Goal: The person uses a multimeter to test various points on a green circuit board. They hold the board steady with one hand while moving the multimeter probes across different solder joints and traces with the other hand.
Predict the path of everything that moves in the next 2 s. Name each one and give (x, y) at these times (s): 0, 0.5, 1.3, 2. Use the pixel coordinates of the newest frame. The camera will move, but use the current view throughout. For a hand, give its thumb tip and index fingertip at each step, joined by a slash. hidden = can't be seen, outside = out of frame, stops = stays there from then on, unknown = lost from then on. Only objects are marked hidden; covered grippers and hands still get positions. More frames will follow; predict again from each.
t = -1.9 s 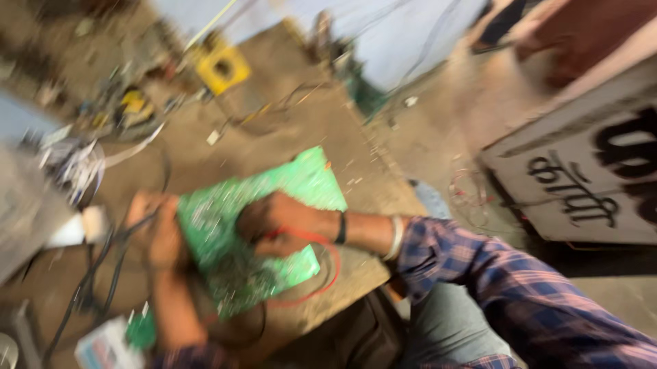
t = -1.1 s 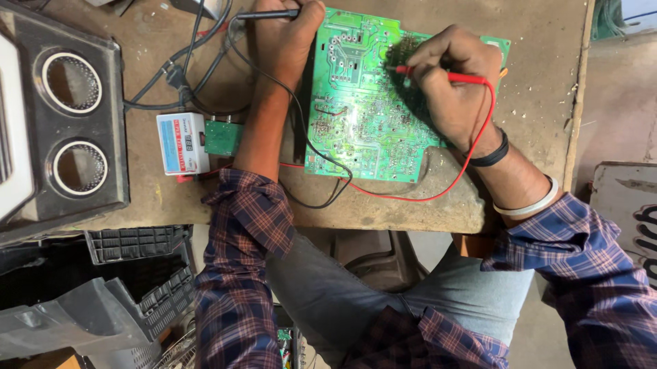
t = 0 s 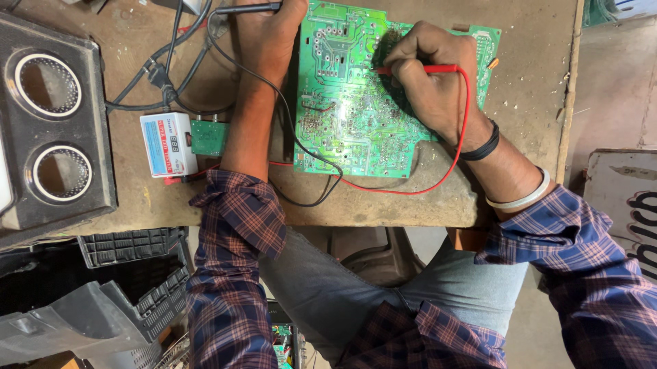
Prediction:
green circuit board: (375, 89) (334, 80) (254, 71) (230, 72)
red multimeter probe: (419, 70) (369, 61) (278, 50) (253, 53)
black multimeter probe: (256, 7) outside outside outside
left hand: outside/(303, 11) outside outside outside
right hand: (409, 64)/(400, 69) (348, 51)/(339, 54) (264, 43)/(258, 44) (238, 47)/(234, 48)

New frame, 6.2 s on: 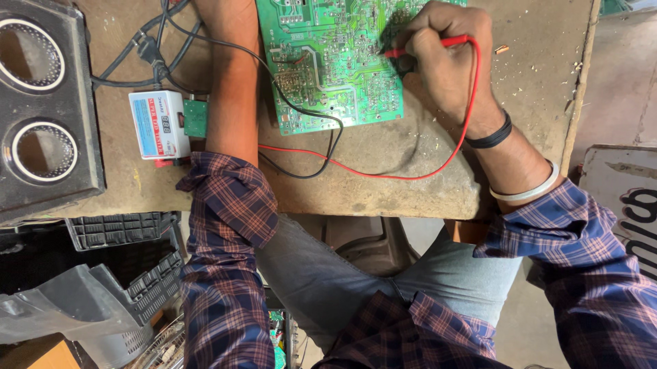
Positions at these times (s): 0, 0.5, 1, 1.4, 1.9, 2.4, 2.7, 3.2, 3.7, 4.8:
green circuit board: hidden hidden (341, 32) (289, 15) (282, 10) (281, 16) (277, 14) (276, 13) (280, 20) (286, 21)
red multimeter probe: (427, 46) (421, 39) (427, 35) (393, 37) (377, 28) (375, 29) (374, 23) (371, 26) (371, 36) (384, 36)
right hand: (422, 36)/(404, 46) (414, 28)/(395, 40) (412, 25)/(397, 33) (367, 32)/(370, 39) (356, 25)/(360, 31) (352, 26)/(360, 32) (350, 23)/(358, 31) (347, 20)/(356, 31) (347, 37)/(349, 43) (361, 31)/(366, 33)

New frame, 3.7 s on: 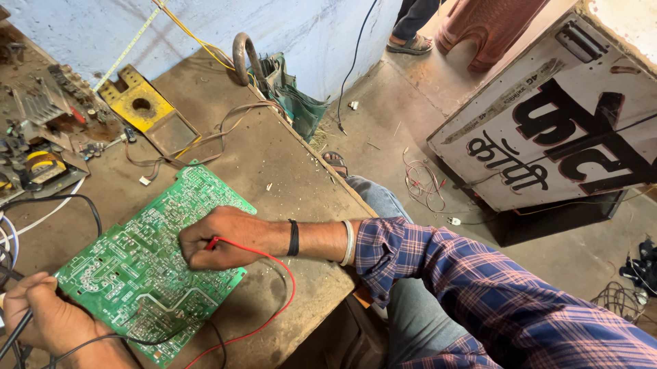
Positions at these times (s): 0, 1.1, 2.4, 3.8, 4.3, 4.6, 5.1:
green circuit board: (158, 266) (164, 262) (167, 257) (188, 234) stops
red multimeter probe: (211, 244) (219, 237) (220, 228) (230, 208) stops
black multimeter probe: (18, 330) (28, 323) (33, 317) (50, 298) stops
left hand: (48, 287)/(40, 285) (60, 283)/(54, 281) (66, 276)/(60, 274) (67, 250)/(85, 251) (63, 250)/(82, 250) stops
right hand: (195, 259)/(201, 259) (201, 249)/(206, 245) (202, 245)/(206, 246) (221, 209)/(212, 217) stops

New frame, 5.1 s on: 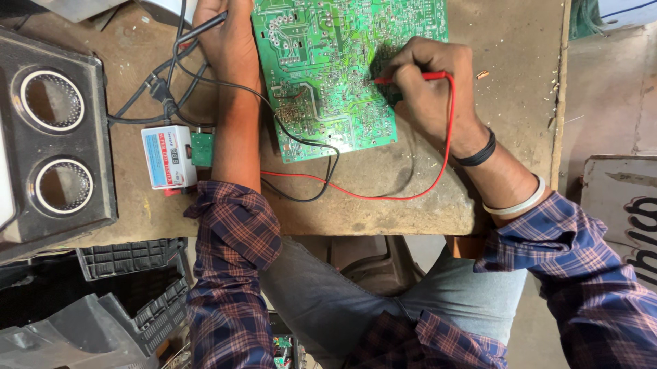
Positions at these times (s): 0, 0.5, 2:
left hand: outside/(249, 2) outside/(253, 4) outside/(253, 15)

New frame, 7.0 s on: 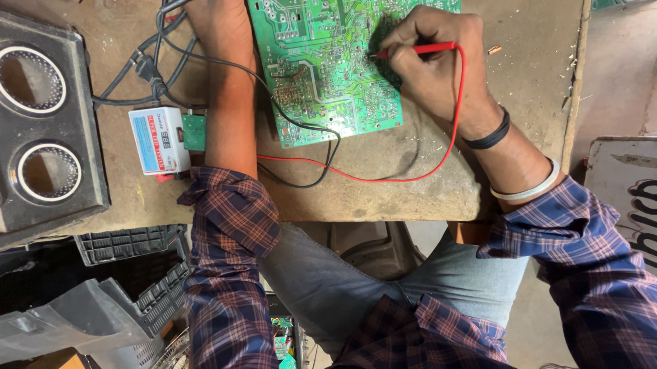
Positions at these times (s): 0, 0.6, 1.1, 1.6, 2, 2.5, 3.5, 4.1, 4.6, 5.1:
green circuit board: hidden hidden (338, 55) (290, 43) (288, 43) (288, 41) (286, 38) (285, 40) (290, 45) (297, 49)
red multimeter probe: (416, 49) (419, 48) (409, 67) (377, 67) (369, 69) (367, 69) (372, 68) (372, 72) (375, 75) (378, 79)
black multimeter probe: hidden hidden (179, 4) outside outside outside outside (147, 0) (152, 5) (158, 9)
right hand: (409, 46)/(396, 48) (405, 45)/(396, 53) (381, 67)/(375, 64) (353, 74)/(350, 70) (346, 78)/(347, 75) (346, 77)/(345, 73) (349, 76)/(350, 70) (348, 80)/(349, 74) (353, 83)/(354, 77) (357, 87)/(356, 79)

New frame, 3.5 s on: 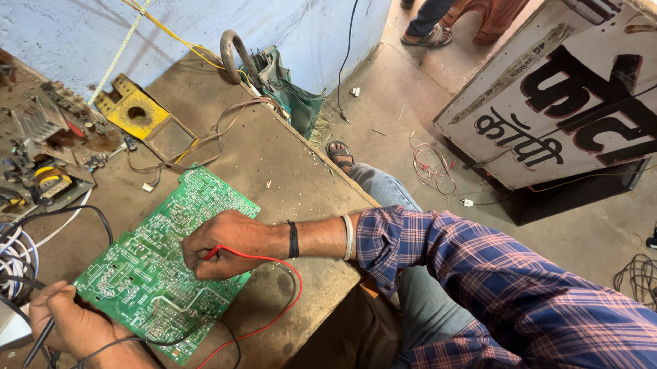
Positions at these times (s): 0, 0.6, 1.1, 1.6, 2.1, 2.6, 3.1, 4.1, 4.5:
green circuit board: (169, 264) (170, 265) (174, 266) (179, 266) (188, 261) (207, 242) (207, 244) (235, 244) (236, 243)
red multimeter probe: (211, 253) (213, 255) (217, 256) (220, 256) (227, 249) (223, 191) (232, 196) (218, 209) (223, 211)
black multimeter probe: (43, 337) (42, 341) (47, 341) (52, 341) (59, 336) (80, 312) (81, 312) (101, 291) (102, 290)
left hand: (67, 294)/(60, 291) (68, 295)/(63, 294) (73, 295)/(68, 295) (78, 296)/(72, 294) (76, 288)/(75, 283) (97, 266)/(93, 265) (97, 267)/(95, 265) (135, 257)/(146, 246) (136, 255)/(151, 242)
right hand: (200, 272)/(198, 268) (202, 274)/(199, 270) (206, 273)/(203, 269) (210, 273)/(205, 270) (217, 268)/(213, 266) (207, 194)/(201, 188) (210, 198)/(210, 193) (217, 215)/(201, 214) (223, 217)/(204, 217)

